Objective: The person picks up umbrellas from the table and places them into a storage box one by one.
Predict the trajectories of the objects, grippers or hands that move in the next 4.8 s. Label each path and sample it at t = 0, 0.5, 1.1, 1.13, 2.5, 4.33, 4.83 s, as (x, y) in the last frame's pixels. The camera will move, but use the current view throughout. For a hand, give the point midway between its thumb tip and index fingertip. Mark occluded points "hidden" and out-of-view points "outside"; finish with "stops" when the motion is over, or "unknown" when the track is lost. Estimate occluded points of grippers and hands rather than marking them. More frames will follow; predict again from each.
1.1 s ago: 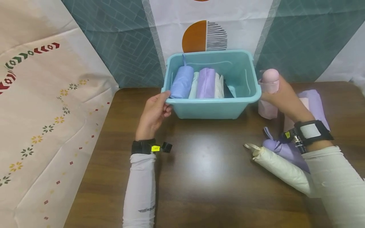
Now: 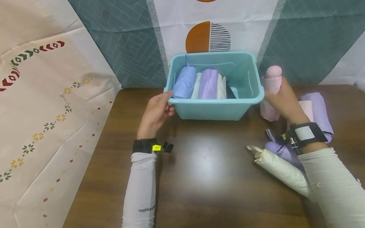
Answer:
pink folded umbrella with round handle: (271, 94) (277, 92) (283, 81) (283, 80) (249, 56) (231, 88) (231, 89)
right hand: (261, 85) (272, 81) (279, 69) (279, 68) (237, 48) (229, 69) (221, 83)

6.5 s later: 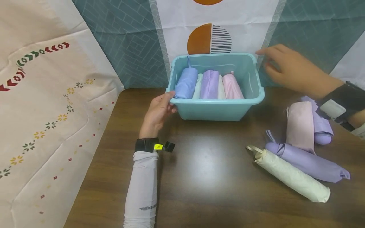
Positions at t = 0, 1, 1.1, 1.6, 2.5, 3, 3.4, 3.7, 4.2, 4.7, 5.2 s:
lavender folded umbrella with round handle: (321, 122) (321, 122) (321, 122) (323, 116) (321, 114) (324, 118) (328, 109) (327, 96) (314, 86) (294, 106) (287, 106)
right hand: (262, 58) (310, 91) (310, 92) (318, 96) (322, 115) (320, 120) (332, 107) (331, 90) (324, 75) (292, 91) (285, 92)

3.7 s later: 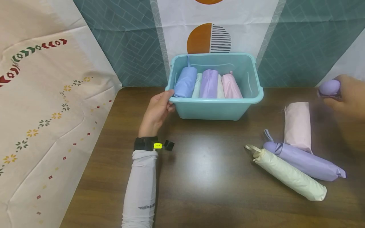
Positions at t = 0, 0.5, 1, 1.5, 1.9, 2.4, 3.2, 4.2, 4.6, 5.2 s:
lavender folded umbrella with round handle: (330, 92) (314, 82) (285, 101) (284, 100) (286, 101) (285, 103) (293, 103) (275, 109) (268, 90) (259, 63)
right hand: (328, 91) (322, 76) (290, 91) (283, 92) (285, 97) (278, 97) (281, 94) (262, 94) (254, 78) (247, 49)

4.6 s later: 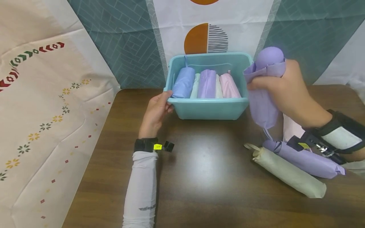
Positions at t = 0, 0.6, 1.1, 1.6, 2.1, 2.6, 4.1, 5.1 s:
lavender folded umbrella with round handle: (265, 88) (256, 61) (248, 65) (246, 71) (241, 75) (238, 80) (237, 86) (236, 83)
right hand: (251, 77) (243, 49) (244, 46) (245, 55) (238, 57) (228, 65) (227, 86) (240, 80)

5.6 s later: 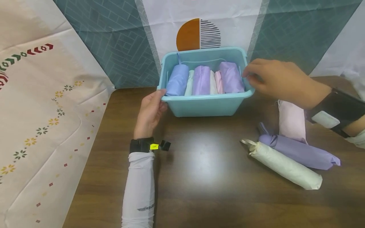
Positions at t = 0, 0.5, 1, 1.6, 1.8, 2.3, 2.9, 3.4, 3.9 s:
pale pink folded umbrella: (292, 120) (292, 120) (291, 120) (290, 119) (290, 119) (290, 118) (290, 106) (285, 94) (285, 95)
right hand: (246, 77) (278, 88) (281, 102) (278, 102) (279, 103) (278, 102) (287, 82) (288, 74) (280, 82)

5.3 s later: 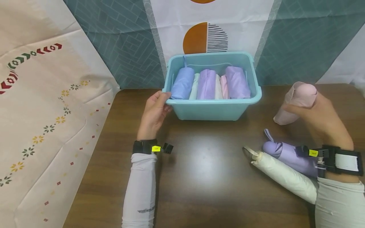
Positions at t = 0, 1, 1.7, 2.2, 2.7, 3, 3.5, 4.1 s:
pale pink folded umbrella: (295, 103) (323, 95) (307, 83) (294, 73) (261, 67) (254, 63) (240, 65) (236, 64)
cream folded umbrella with wrist loop: (286, 177) (285, 179) (284, 183) (284, 186) stops
right hand: (287, 103) (340, 75) unknown

